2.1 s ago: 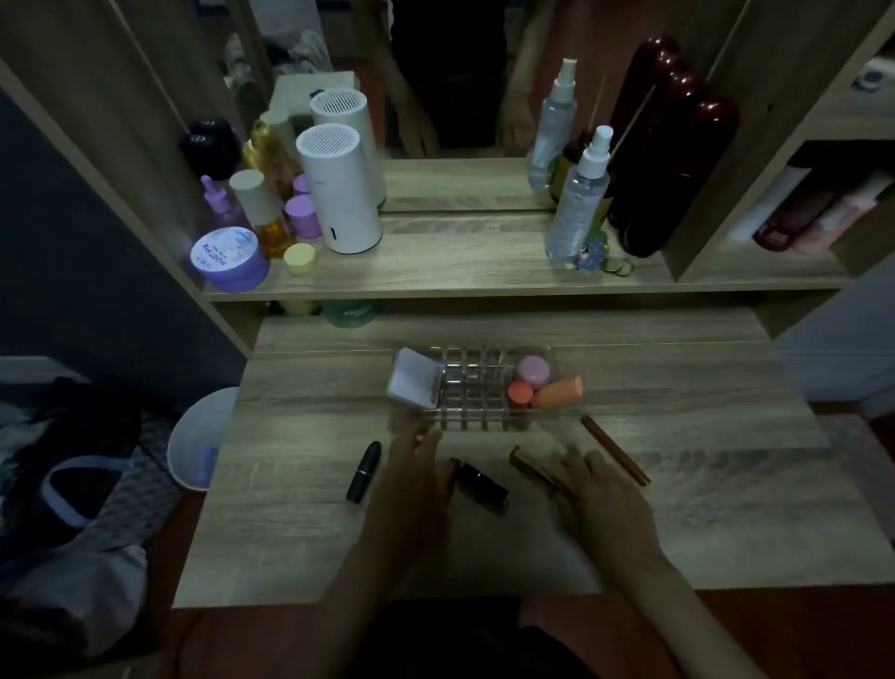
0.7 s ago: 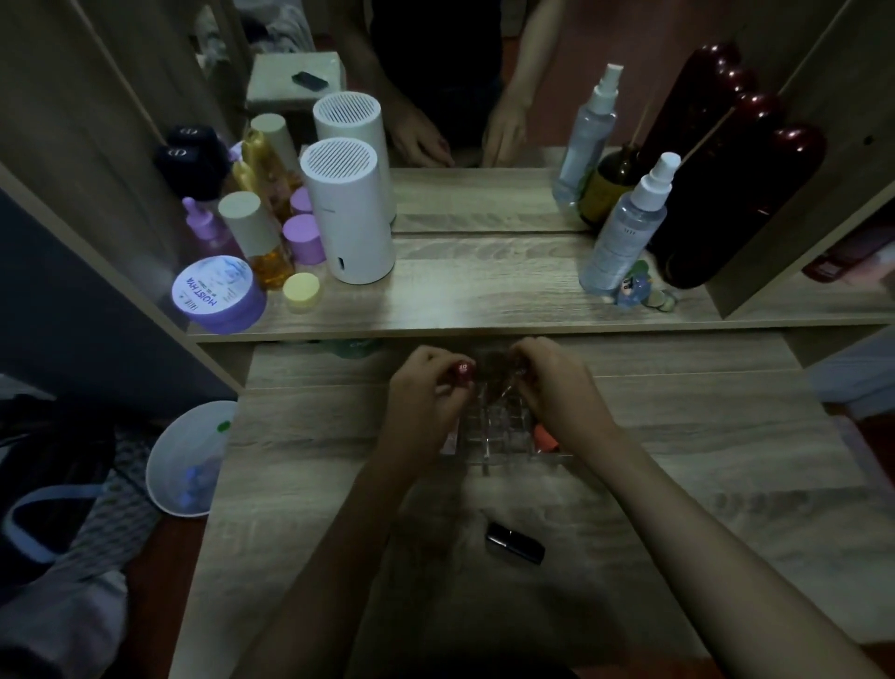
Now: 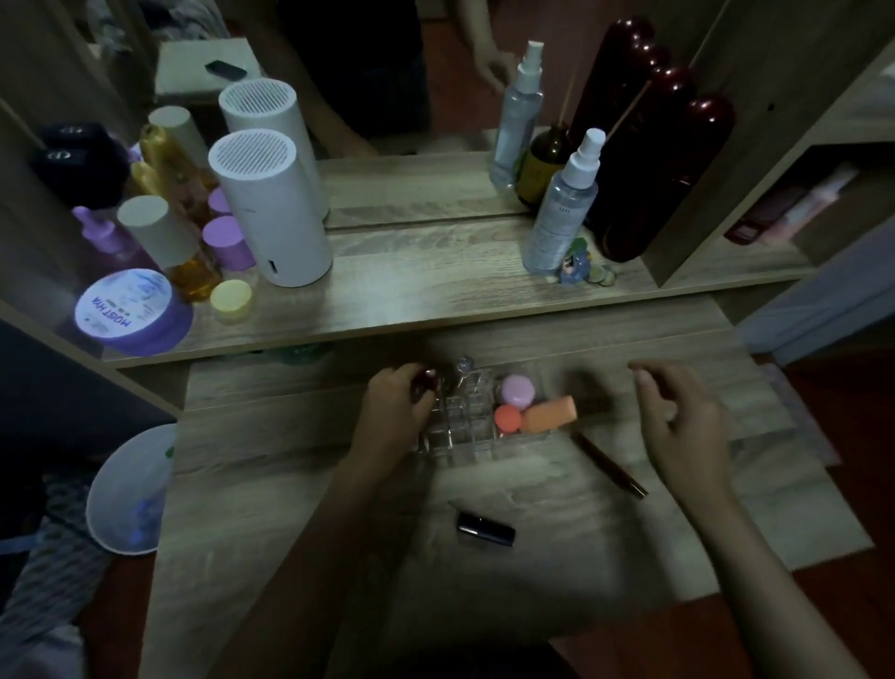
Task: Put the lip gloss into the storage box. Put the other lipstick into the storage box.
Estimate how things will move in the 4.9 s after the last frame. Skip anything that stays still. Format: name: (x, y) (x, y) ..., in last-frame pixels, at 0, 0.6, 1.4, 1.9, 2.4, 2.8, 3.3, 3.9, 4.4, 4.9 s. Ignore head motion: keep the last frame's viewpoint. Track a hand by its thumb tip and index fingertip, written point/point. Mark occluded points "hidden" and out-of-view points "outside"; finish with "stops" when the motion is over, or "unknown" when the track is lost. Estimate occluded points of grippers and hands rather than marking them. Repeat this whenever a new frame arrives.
black bullet-shaped lipstick: (348, 554) (348, 554) (348, 554) (345, 530) (369, 516) (413, 408) (427, 403) (429, 410) hidden hidden
black rectangular lipstick: (485, 528) (485, 528) (485, 528) (485, 528) (485, 528) (485, 528) (484, 521) (467, 403) (456, 407) (457, 405)
slim reddish-brown lip gloss: (610, 465) (602, 465) (528, 371) (480, 370) (491, 382) stops
left hand: (429, 388)/(422, 363) (437, 391)/(429, 359) (375, 446)/(357, 406) (367, 533)/(341, 492) (377, 508)/(369, 484) (423, 411)/(415, 389) (433, 414)/(433, 392) (440, 419)/(431, 397) (447, 357)/(453, 325) (457, 364)/(466, 340)
right hand: (637, 375)/(628, 366) (603, 491)/(585, 427) (535, 387)/(509, 363) (493, 380)/(474, 361) (507, 405)/(486, 336) (506, 446)/(497, 426) (498, 527)/(486, 504) (484, 407)/(465, 392) (466, 417)/(451, 404) (457, 415)/(444, 399)

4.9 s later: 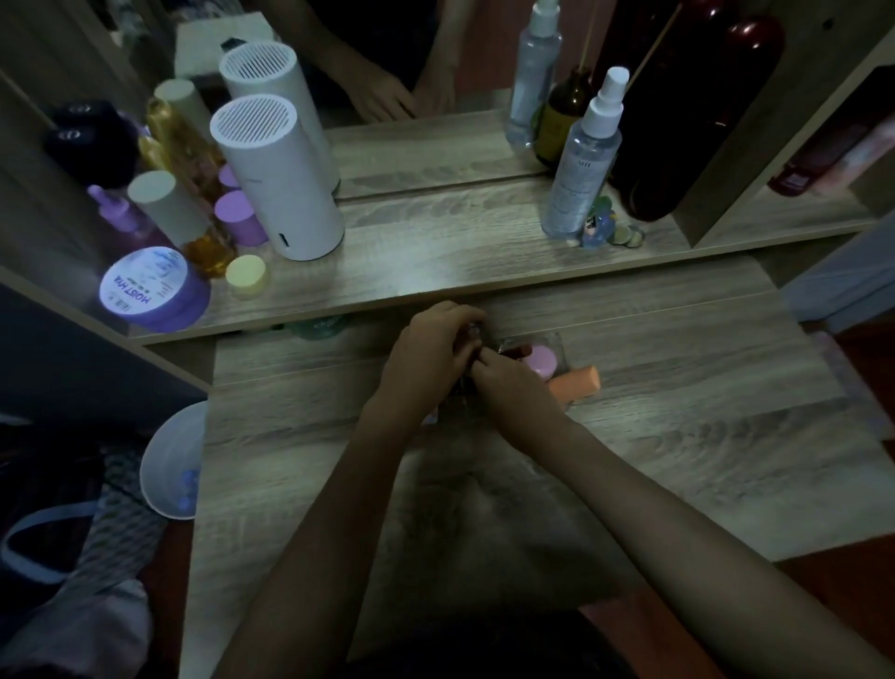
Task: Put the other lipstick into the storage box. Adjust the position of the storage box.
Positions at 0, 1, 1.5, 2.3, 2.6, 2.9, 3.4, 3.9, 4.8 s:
slim reddish-brown lip gloss: (515, 353) (503, 335) (499, 337) stops
left hand: (473, 334)/(481, 309) (461, 362)/(457, 316) (450, 354)/(449, 328) (448, 353)/(447, 325) (420, 372)/(423, 335) (413, 395)/(420, 362) (398, 395)/(401, 367) (325, 394)/(353, 387) (324, 398)/(373, 393)
right hand: (475, 386)/(462, 371) (501, 332)/(500, 316) (495, 340)/(497, 302) (480, 343)/(475, 311) (490, 374)/(487, 353) (480, 382)/(478, 364) (486, 375)/(478, 360) (665, 342)/(617, 338) (641, 358)/(565, 375)

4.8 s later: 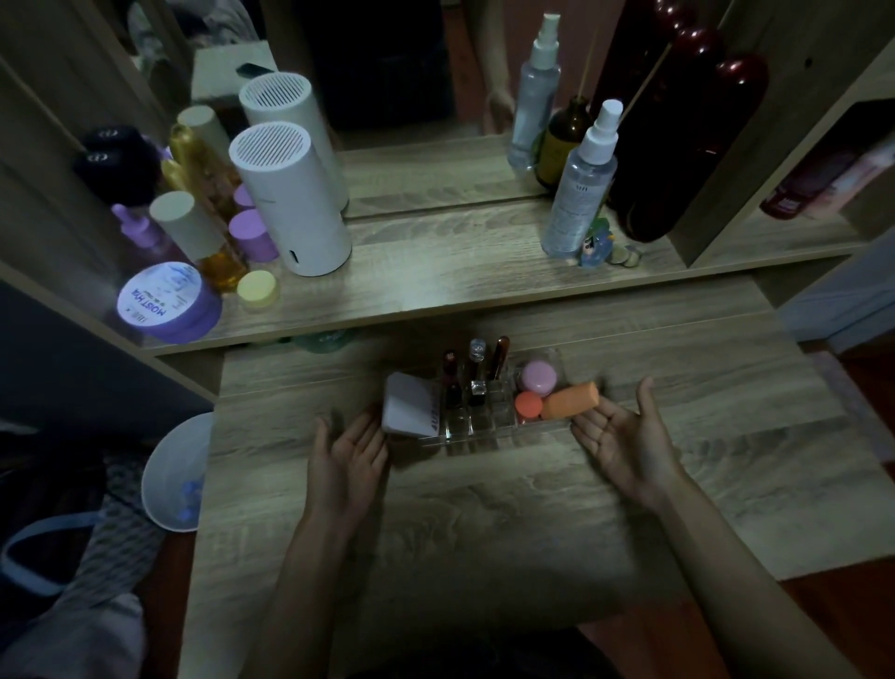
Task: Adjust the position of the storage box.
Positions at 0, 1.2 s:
clear acrylic storage box: (485, 403) (697, 379)
left hand: (328, 410)/(376, 406) (524, 382)/(552, 382)
right hand: (639, 375)/(565, 390) (847, 364)/(749, 369)

